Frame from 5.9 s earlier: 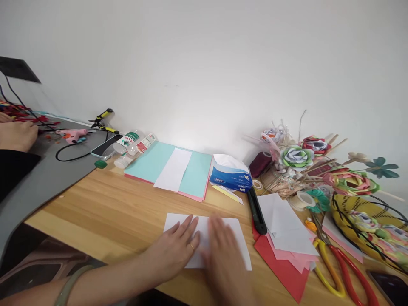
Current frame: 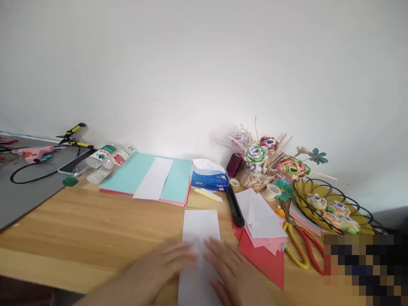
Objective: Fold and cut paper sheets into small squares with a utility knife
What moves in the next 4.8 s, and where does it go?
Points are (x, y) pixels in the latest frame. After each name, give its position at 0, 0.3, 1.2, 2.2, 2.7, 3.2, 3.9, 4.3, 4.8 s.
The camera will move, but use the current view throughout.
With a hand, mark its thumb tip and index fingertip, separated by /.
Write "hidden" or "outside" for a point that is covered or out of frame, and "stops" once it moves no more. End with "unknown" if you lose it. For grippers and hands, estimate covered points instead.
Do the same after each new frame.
folded white paper sheet: (201, 258) (196, 294) (201, 263) (201, 279) (198, 283) (198, 285) (198, 266) (201, 255) (201, 254)
left hand: outside/(194, 251) outside/(191, 270) (182, 249)/(184, 247) (181, 248)/(185, 235) (178, 250)/(183, 235) (176, 250)/(184, 235) (190, 239)/(194, 237) (188, 243)/(195, 233) (183, 236)/(195, 235)
right hand: (208, 275)/(200, 246) outside/(198, 268) (214, 260)/(213, 248) unknown

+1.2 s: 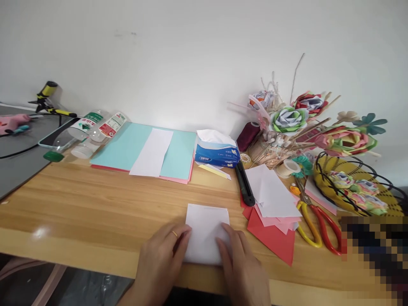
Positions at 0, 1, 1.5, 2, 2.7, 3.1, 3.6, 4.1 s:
folded white paper sheet: (207, 233) (207, 243) (204, 245) (204, 246) (204, 232) (207, 224) (206, 223) (208, 220)
left hand: (187, 231)/(190, 227) (186, 227)/(190, 214) (183, 228)/(188, 213) (181, 228)/(189, 213) (195, 219)/(200, 216) (194, 222)/(201, 212) (188, 215)/(201, 213) (196, 233)/(201, 213)

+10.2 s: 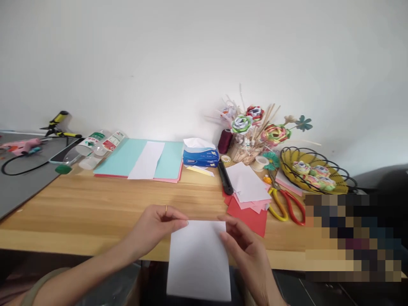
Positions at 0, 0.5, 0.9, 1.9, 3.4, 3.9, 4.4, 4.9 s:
folded white paper sheet: (200, 258) (215, 275) (234, 274) (188, 210) (195, 201) (195, 201) (195, 201) (193, 207)
black utility knife: (225, 178) (225, 178) (225, 178) (225, 178) hidden hidden hidden (254, 248)
left hand: (187, 221)/(187, 224) (230, 244)/(226, 255) (247, 248)/(240, 259) (190, 237)/(191, 240) unknown
right hand: (218, 229)/(214, 230) (242, 244)/(238, 255) (272, 252)/(266, 264) (238, 183)/(236, 180) unknown

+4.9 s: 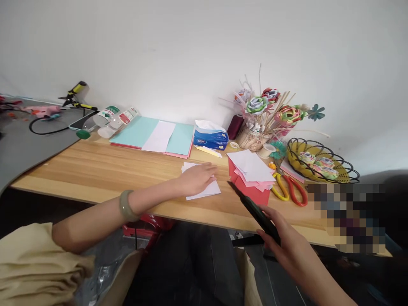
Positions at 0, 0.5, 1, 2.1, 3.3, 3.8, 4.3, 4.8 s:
black utility knife: (258, 215) (240, 215) (239, 211) (235, 209) (239, 218) (238, 213) (238, 208) (234, 212)
left hand: (213, 177)/(218, 172) (213, 185)/(219, 174) (213, 182)/(218, 172) (213, 186)/(215, 171) (216, 198)/(214, 175) stops
right hand: (261, 227)/(255, 207) (251, 227)/(240, 208) (250, 223)/(242, 206) (246, 223)/(235, 204) (257, 240)/(239, 214) (254, 230)/(237, 209) (255, 223)/(238, 206) (257, 233)/(233, 205)

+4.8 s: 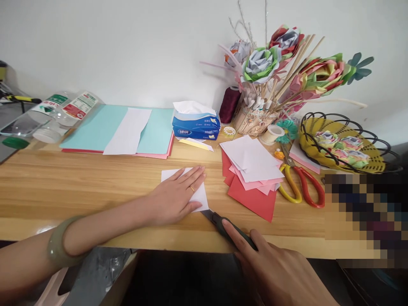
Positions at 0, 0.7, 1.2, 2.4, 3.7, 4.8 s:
black utility knife: (228, 231) (227, 227) (225, 222) (221, 214) (217, 199) (229, 168)
right hand: (258, 256)/(226, 221) (260, 254)/(228, 218) (250, 244)/(225, 210) (238, 232)/(222, 204) (229, 215)/(216, 188) (234, 183)/(229, 158)

